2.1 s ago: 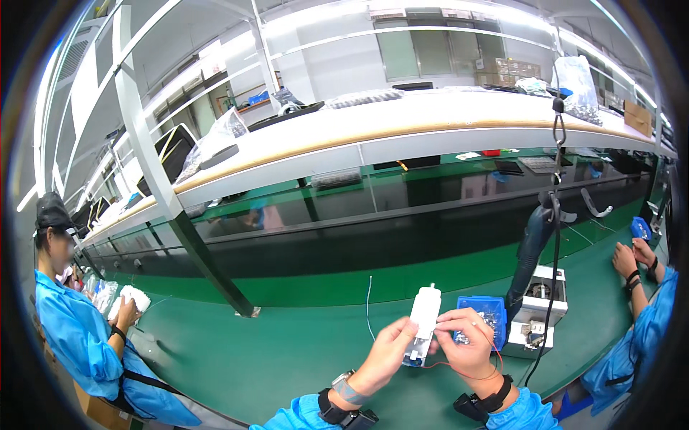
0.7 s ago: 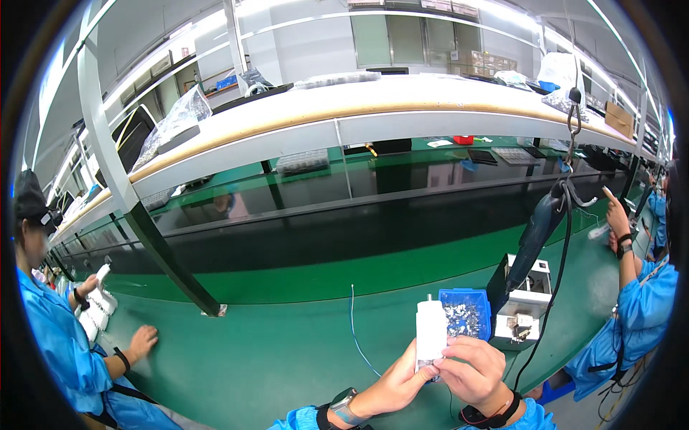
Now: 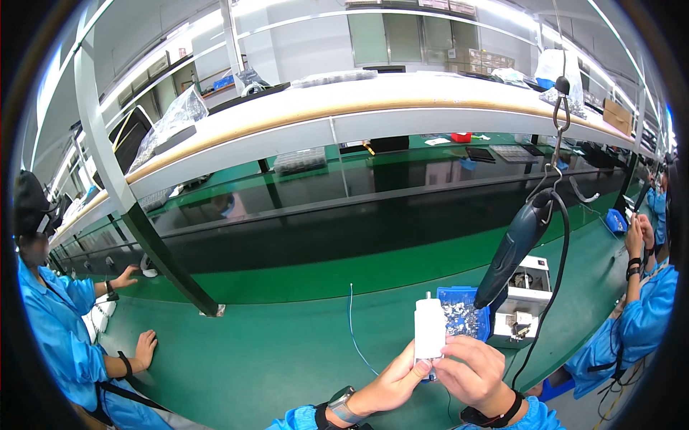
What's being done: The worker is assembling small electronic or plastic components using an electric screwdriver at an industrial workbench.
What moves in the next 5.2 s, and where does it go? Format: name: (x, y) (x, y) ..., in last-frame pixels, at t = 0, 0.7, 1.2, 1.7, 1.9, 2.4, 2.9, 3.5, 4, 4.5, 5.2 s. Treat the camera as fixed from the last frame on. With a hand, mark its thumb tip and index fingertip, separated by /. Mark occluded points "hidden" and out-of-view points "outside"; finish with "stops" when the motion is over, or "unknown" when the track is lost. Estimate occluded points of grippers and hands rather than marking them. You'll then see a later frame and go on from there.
dark electric screwdriver: (516, 245) (519, 240) (566, 294) (551, 298) (557, 291) (536, 300) (519, 298) (522, 302) (569, 305) (561, 309) (559, 304)
left hand: (429, 362)/(437, 334) (426, 358)/(444, 344) (434, 352)/(449, 341) (431, 354)/(448, 341) (432, 348)/(451, 336) (437, 347)/(451, 337) (436, 347)/(450, 337) (435, 346)/(448, 339) (438, 352)/(443, 331) (441, 360)/(447, 339) (445, 358)/(450, 336)
right hand: (441, 366)/(441, 363) (526, 220)/(515, 194) (554, 285)/(559, 278) (543, 287)/(546, 282) (555, 279)/(551, 267) (612, 288)/(496, 273) (595, 286)/(483, 276) (593, 299)/(487, 284) (605, 313)/(564, 283) (593, 318)/(556, 287) (591, 309)/(554, 283)

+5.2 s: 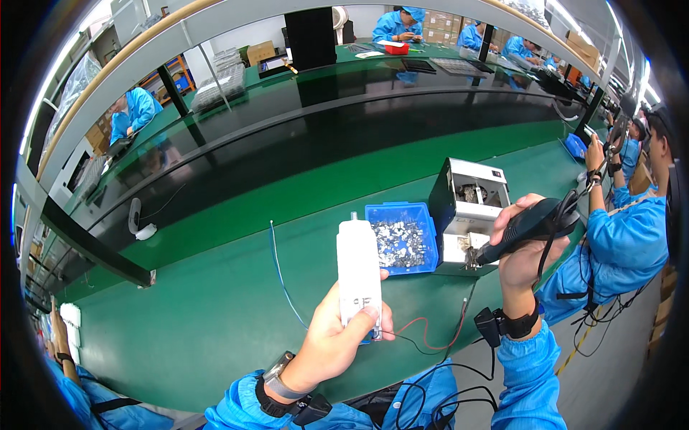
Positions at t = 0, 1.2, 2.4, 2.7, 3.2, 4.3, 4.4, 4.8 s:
dark electric screwdriver: (525, 228) (534, 249) (469, 183) (494, 184) (491, 120) stops
white curved plastic housing with wires: (360, 275) (352, 285) (360, 275) (300, 157) stops
left hand: (375, 306)/(380, 272) (390, 311)/(391, 281) (365, 274)/(369, 255) (307, 173)/(315, 170) (296, 204)/(283, 185) (321, 258)/(330, 251) stops
right hand: (575, 242)/(519, 200) (653, 268)/(527, 196) (611, 190)/(423, 130) (547, 184)/(516, 126) (408, 278)/(409, 270) (391, 256)/(392, 250) (391, 251)/(390, 247) (395, 247)/(388, 240)

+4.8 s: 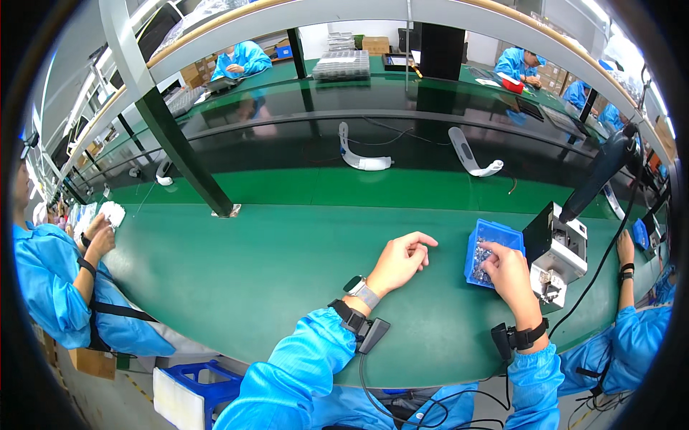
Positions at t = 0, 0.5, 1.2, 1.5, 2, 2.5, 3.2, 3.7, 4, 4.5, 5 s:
left hand: (425, 249)/(435, 246) (401, 240)/(410, 236) (398, 255)/(403, 250) (400, 251)/(401, 247) (402, 252)/(400, 254) (401, 255)/(399, 255) (402, 254)/(399, 257) (402, 256)/(399, 256) (401, 255)/(399, 256) (395, 254)/(394, 254) (402, 253)/(403, 254)
right hand: (488, 264)/(485, 256) (421, 247)/(417, 246) (408, 255)/(406, 251) stops

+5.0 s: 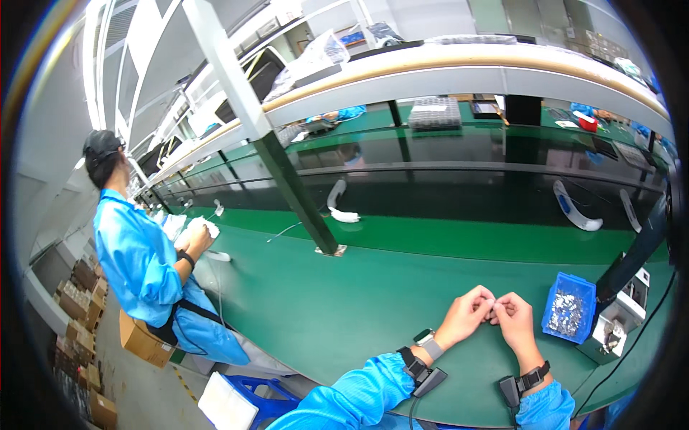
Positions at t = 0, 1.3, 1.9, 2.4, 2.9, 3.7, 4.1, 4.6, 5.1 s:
dark electric screwdriver: (635, 256) (635, 256) (635, 256) (635, 256) (635, 256) (657, 276) (654, 323) (652, 309) hidden
white curved plastic housing with wires: (338, 204) (377, 212) (613, 264) (620, 273) (611, 264) (623, 288) (600, 289) (602, 286) (618, 311)
left hand: (492, 301)/(492, 303) (375, 229)/(373, 222) (524, 293)/(523, 297) (543, 339)/(551, 311) (543, 333)/(552, 307) (539, 322)/(551, 317) (536, 316)/(545, 312) (535, 315)/(547, 311) (540, 333)/(554, 334)
right hand: (496, 305)/(496, 307) (492, 307)/(493, 310) (538, 310)/(547, 308) (553, 334)/(561, 328) (548, 337)/(556, 325) (660, 251)/(656, 245) (647, 304)/(654, 296) (645, 292)/(648, 289) unknown

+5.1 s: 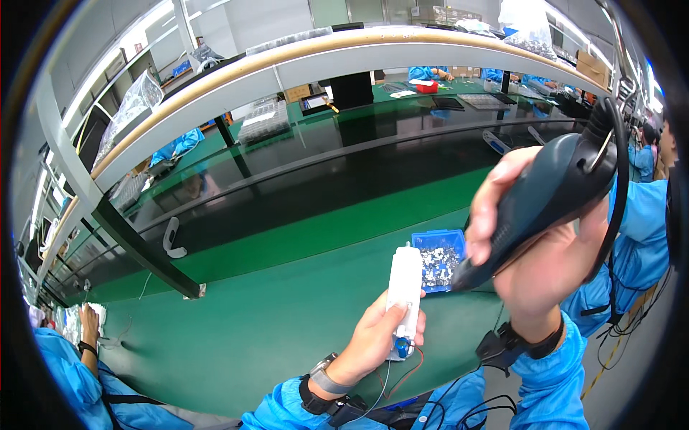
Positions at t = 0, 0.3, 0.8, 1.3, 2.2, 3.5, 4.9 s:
dark electric screwdriver: (538, 204) (505, 217) (485, 223) (474, 224) (548, 235) (544, 236) (520, 251)
white curved plastic housing with wires: (405, 296) (408, 295) (405, 298) (402, 288) (445, 261) (495, 252) (397, 301)
left hand: (402, 302)/(422, 296) (407, 302)/(423, 294) (409, 303)/(423, 296) (409, 300)/(424, 294) (404, 303)/(415, 289) (405, 305)/(418, 293) (431, 320)/(435, 299)
right hand: (614, 180)/(499, 174) (585, 184)/(444, 196) (560, 190)/(436, 197) (569, 199)/(425, 212) (581, 247)/(538, 214) (577, 243)/(532, 212) (600, 236)/(507, 211)

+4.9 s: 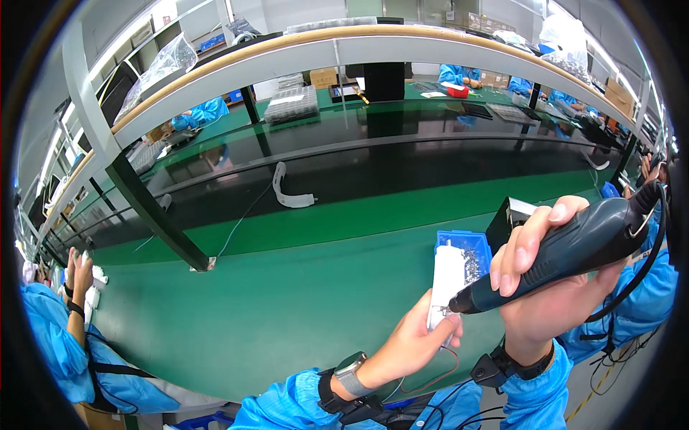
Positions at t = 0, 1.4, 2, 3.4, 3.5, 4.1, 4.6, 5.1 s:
dark electric screwdriver: (565, 249) (535, 172) stops
white curved plastic housing with wires: (447, 288) (416, 167) (448, 162) stops
white curved plastic housing with wires: (164, 203) (164, 203) (164, 203) (164, 203) (164, 203) (164, 203) (164, 203) (252, 188)
left hand: (456, 317)/(462, 296) (396, 192)/(395, 179) (398, 270)/(404, 270) (396, 266)/(404, 267) (396, 267)/(404, 267) (395, 263)/(403, 264) (277, 219)/(273, 205) (243, 216)/(242, 209)
right hand: (631, 243)/(560, 209) (518, 286)/(518, 267) (449, 282)/(449, 272) (458, 265)/(454, 262) (458, 265)/(453, 261) (427, 270)/(417, 266) (381, 282)/(374, 279) (375, 292)/(369, 291)

